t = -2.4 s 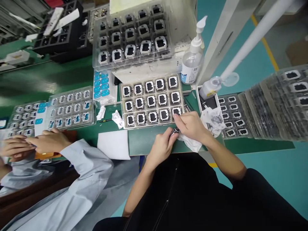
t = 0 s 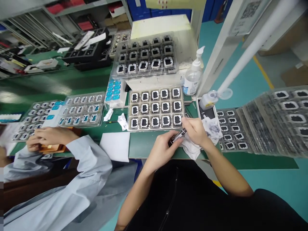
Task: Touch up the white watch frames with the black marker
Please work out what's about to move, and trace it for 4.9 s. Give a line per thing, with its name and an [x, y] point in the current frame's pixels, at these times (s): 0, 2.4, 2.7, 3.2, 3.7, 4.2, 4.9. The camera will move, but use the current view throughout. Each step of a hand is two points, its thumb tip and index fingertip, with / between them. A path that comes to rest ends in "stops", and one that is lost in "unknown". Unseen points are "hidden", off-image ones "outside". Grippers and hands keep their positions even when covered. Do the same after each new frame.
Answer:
black double-ended marker: [177, 137] [165, 137] [165, 131] [165, 132] [172, 133] [170, 145] [169, 147]
left hand: [182, 139]/[182, 138] [168, 135]/[170, 128] [169, 131]/[170, 128] [168, 133]/[170, 131] [169, 134]/[175, 134] [167, 137]/[175, 148] [164, 143]/[175, 152]
right hand: [182, 118]/[189, 131] [167, 125]/[176, 134] [226, 103]/[196, 95] [239, 115]/[201, 99] [175, 132]/[174, 126] [165, 141]/[173, 137] [164, 148]/[171, 143]

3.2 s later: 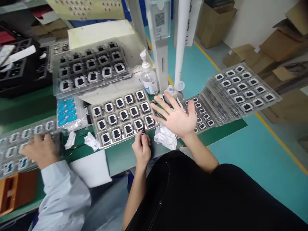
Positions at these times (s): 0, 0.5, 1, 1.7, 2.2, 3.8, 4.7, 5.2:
black double-ended marker: [143, 133] [149, 132] [149, 144] [147, 146] [150, 138] [180, 135] [173, 140] [169, 144]
white watch frame: [106, 138] [106, 138] [106, 138] [106, 138] [106, 138] [110, 135] [146, 141] [150, 137]
left hand: [146, 133]/[150, 131] [147, 134]/[154, 132] [143, 137]/[156, 145] [141, 144]/[155, 148] [146, 142]/[157, 145] [111, 135]/[106, 136] [153, 137]/[155, 136] [155, 138]/[155, 136]
right hand: [194, 98]/[163, 93] [150, 130]/[149, 125] [141, 141]/[150, 135] [140, 149]/[146, 141] [144, 144]/[149, 138] [171, 132]/[166, 127] unknown

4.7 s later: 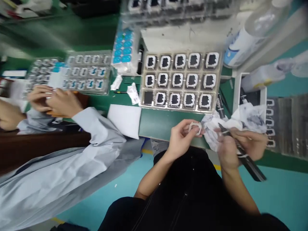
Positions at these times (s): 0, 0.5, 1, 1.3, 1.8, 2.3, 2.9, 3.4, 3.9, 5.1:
black double-ended marker: [230, 147] [224, 148] [225, 146] [225, 145] [225, 146] [225, 146] [227, 144] [226, 145] [224, 144] [231, 134]
white watch frame: [195, 128] [199, 123] [199, 124] [200, 124] [201, 124] [200, 126] stops
left hand: [201, 127]/[198, 125] [198, 128]/[197, 125] [196, 130]/[196, 126] [196, 130]/[195, 126] [196, 130]/[196, 126] [195, 130]/[196, 126] [196, 130]/[197, 126] [197, 129]/[197, 128] [197, 129]/[197, 127] [200, 130]/[197, 127]

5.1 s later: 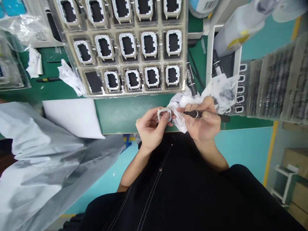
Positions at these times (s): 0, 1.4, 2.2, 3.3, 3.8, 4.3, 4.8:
black double-ended marker: [203, 116] [212, 121] [204, 116] [206, 121] [210, 123] [236, 113] [230, 118]
white watch frame: [165, 115] [171, 116] [170, 122] [164, 128] stops
ink-stained white cloth: [202, 101] [206, 107] [198, 107] [194, 109] [193, 108] [194, 109] [200, 107]
left hand: [171, 114]/[168, 110] [174, 113]/[170, 110] [173, 118]/[173, 113] [162, 128]/[173, 123] [162, 127]/[174, 122] [161, 126]/[172, 121] [164, 124]/[169, 119]
right hand: [203, 111]/[202, 113] [203, 116]/[200, 112] [190, 108]/[195, 115] [189, 111]/[194, 118] [191, 112]/[195, 119] [222, 101]/[226, 114] [219, 106]/[216, 113]

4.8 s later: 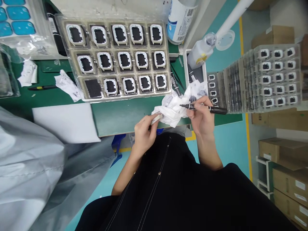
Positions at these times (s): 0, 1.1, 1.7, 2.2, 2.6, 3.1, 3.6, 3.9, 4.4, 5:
black double-ended marker: [204, 108] [190, 121] [193, 122] [192, 121] [190, 121] [192, 115] [191, 111] [176, 119] [185, 125] [197, 116]
white watch frame: [156, 119] [153, 112] [152, 112] [151, 112] [151, 113] [137, 109] [137, 113] [135, 115] stops
left hand: [157, 120]/[160, 116] [157, 108]/[160, 107] [156, 108]/[159, 108] [155, 108]/[157, 107] [155, 109]/[156, 107] [135, 111]/[139, 103] [142, 118]/[134, 104] [169, 133]/[166, 124] [177, 137]/[172, 147] [173, 133]/[172, 129]
right hand: [195, 100]/[195, 107] [178, 115]/[180, 114] [182, 116]/[186, 116] [179, 119]/[184, 115] [178, 119]/[181, 114] [180, 120]/[186, 102] [183, 120]/[189, 114] [165, 124]/[164, 120] [204, 114]/[195, 116] [185, 118]/[184, 115]

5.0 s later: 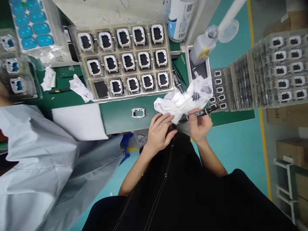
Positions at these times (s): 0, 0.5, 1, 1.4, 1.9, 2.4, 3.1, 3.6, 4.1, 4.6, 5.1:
black double-ended marker: [201, 113] [193, 117] [194, 117] [199, 115] [190, 123] [192, 123] [200, 121] [185, 140] [189, 146] stops
white watch frame: [139, 113] [139, 113] [139, 113] [139, 113] [139, 113] [139, 113] [139, 113] [149, 120] [154, 126] stops
left hand: [177, 131]/[175, 127] [176, 135]/[173, 132] [175, 134]/[174, 131] [178, 132]/[175, 127] [182, 136]/[175, 134] [188, 137]/[181, 143] [147, 121]/[139, 104] [137, 115]/[159, 109] [141, 129]/[154, 111] [144, 129]/[154, 114] [144, 128]/[153, 119]
right hand: [188, 115]/[188, 112] [180, 120]/[182, 118] [184, 120]/[185, 116] [200, 110]/[195, 111] [180, 125]/[182, 123] [183, 125]/[182, 127] [194, 117]/[191, 107] [163, 133]/[160, 126] [159, 132]/[161, 144] [162, 130]/[161, 141] [160, 137]/[162, 139]

